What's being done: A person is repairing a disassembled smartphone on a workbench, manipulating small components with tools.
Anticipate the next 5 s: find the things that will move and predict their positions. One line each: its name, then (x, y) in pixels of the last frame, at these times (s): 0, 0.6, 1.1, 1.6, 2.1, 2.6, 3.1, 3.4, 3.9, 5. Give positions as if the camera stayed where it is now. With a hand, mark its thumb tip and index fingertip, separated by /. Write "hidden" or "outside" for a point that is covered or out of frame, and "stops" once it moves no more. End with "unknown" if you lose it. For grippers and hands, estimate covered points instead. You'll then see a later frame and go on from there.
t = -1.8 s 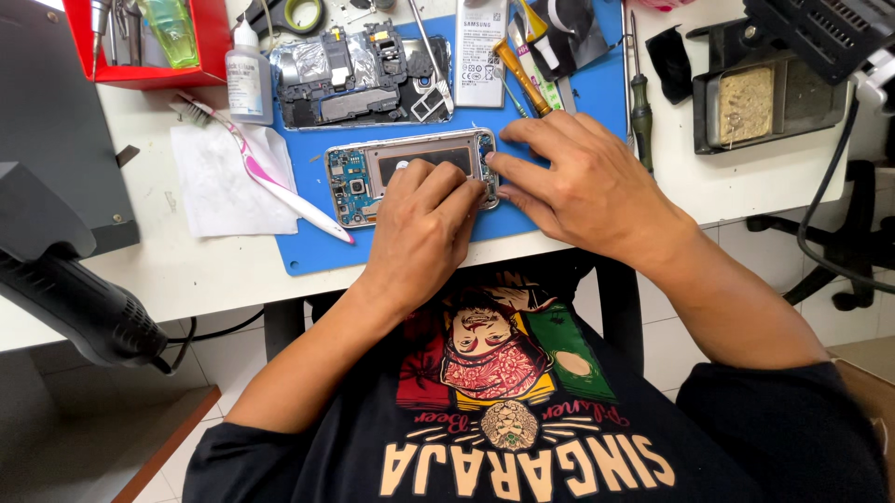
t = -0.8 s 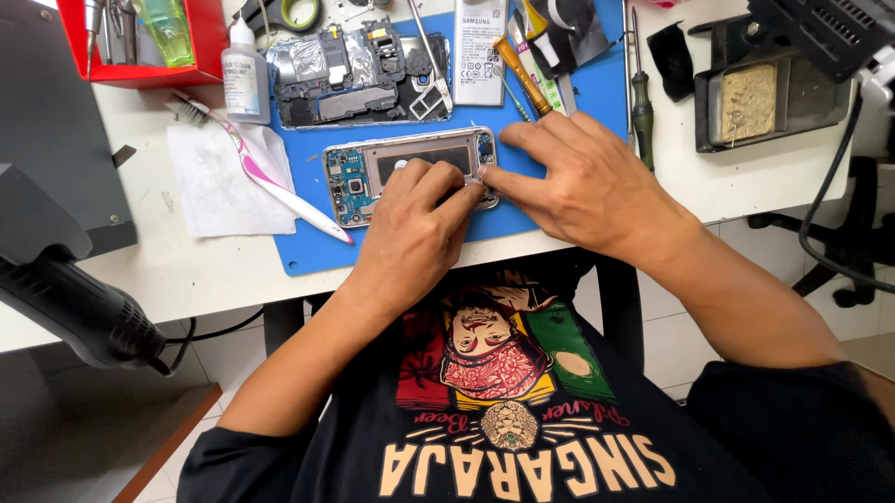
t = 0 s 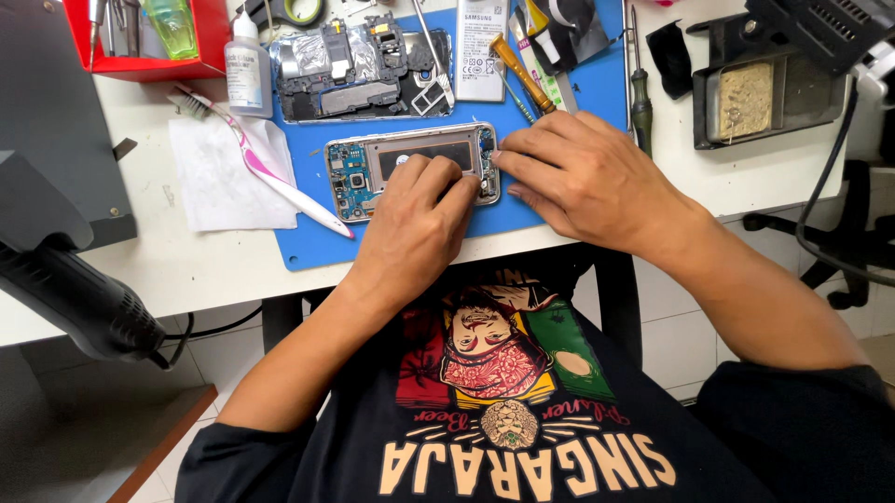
thin white antenna cable: hidden hidden hidden (464, 190) (455, 192) (454, 191) (451, 184) (450, 183) (446, 181) (440, 182)
left hand: (467, 186)/(466, 197) (469, 188)/(462, 198) (457, 187)/(459, 198) (449, 199)/(445, 201) (433, 191)/(431, 184) (456, 221)/(428, 208) (434, 200)/(419, 212) stops
right hand: (508, 183)/(496, 156) (504, 180)/(487, 175) (493, 181)/(498, 166) (492, 214)/(489, 176) (477, 235)/(477, 179) (472, 247)/(475, 177) (474, 248)/(479, 181) (475, 250)/(481, 183) (467, 245)/(476, 179) (452, 248)/(462, 180)

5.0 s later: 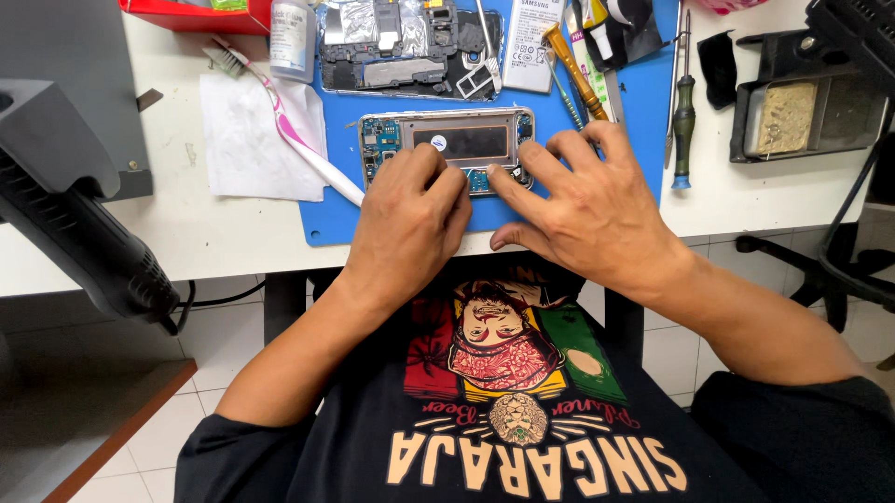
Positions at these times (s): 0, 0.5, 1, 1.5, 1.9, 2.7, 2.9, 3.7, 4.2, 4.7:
left hand: (465, 182)/(449, 198) (462, 177)/(445, 193) (459, 186)/(442, 202) (461, 186)/(444, 201) (460, 175)/(447, 189) (461, 175)/(449, 187) (461, 176)/(450, 186) (457, 175)/(447, 194) (451, 175)/(446, 202) (457, 181)/(458, 182)
right hand: (481, 237)/(501, 168) (485, 229)/(501, 168) (486, 223)/(497, 168) (492, 214)/(496, 168) (492, 211)/(497, 167) (480, 229)/(491, 181) (482, 215)/(496, 180) (480, 175)/(503, 181) (488, 168)/(510, 190) (489, 170)/(503, 176)

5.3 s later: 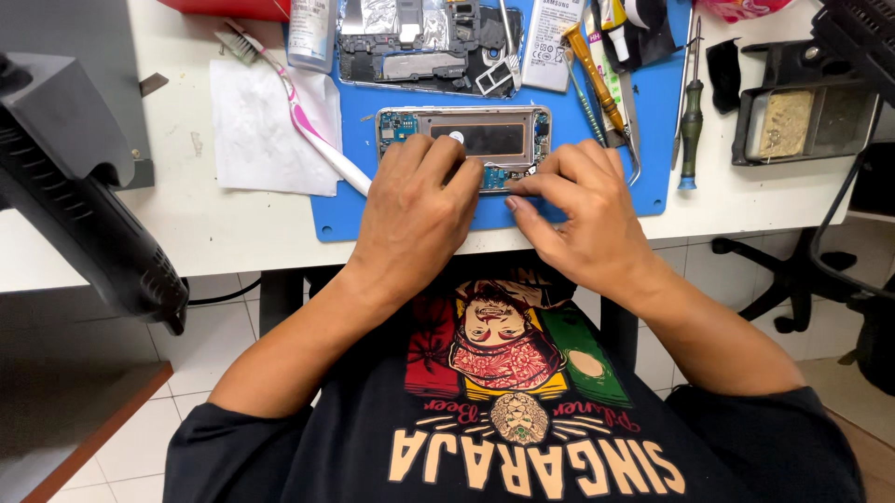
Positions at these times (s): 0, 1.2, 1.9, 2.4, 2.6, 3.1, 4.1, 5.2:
right hand: (510, 198)/(515, 192) (547, 197)/(505, 187) (545, 191)/(508, 185) (539, 194)/(507, 187) (539, 196)/(507, 187) (536, 200)/(505, 186) stops

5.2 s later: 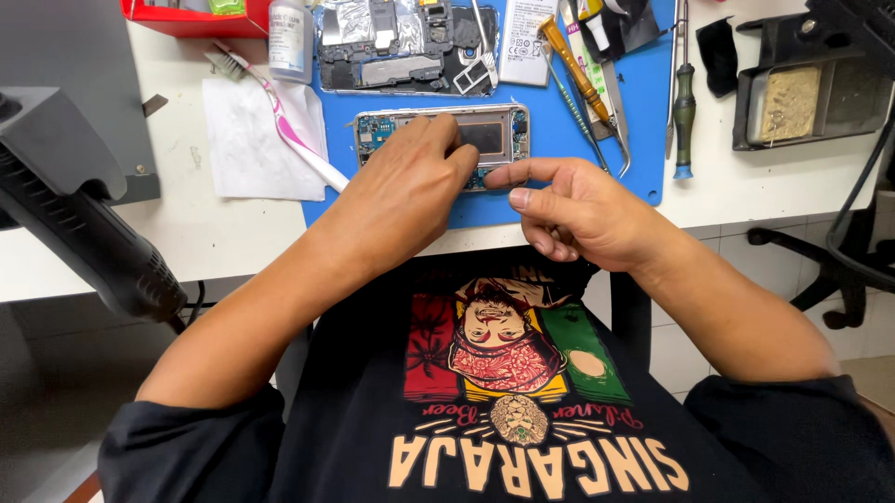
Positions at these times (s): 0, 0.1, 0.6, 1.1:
left hand: (448, 165)/(461, 165) (448, 165)/(463, 163) (450, 177)/(450, 173) (446, 171)/(440, 166)
right hand: (515, 198)/(489, 186) (513, 199)/(488, 185) (516, 200)/(487, 185) (553, 126)/(544, 96)

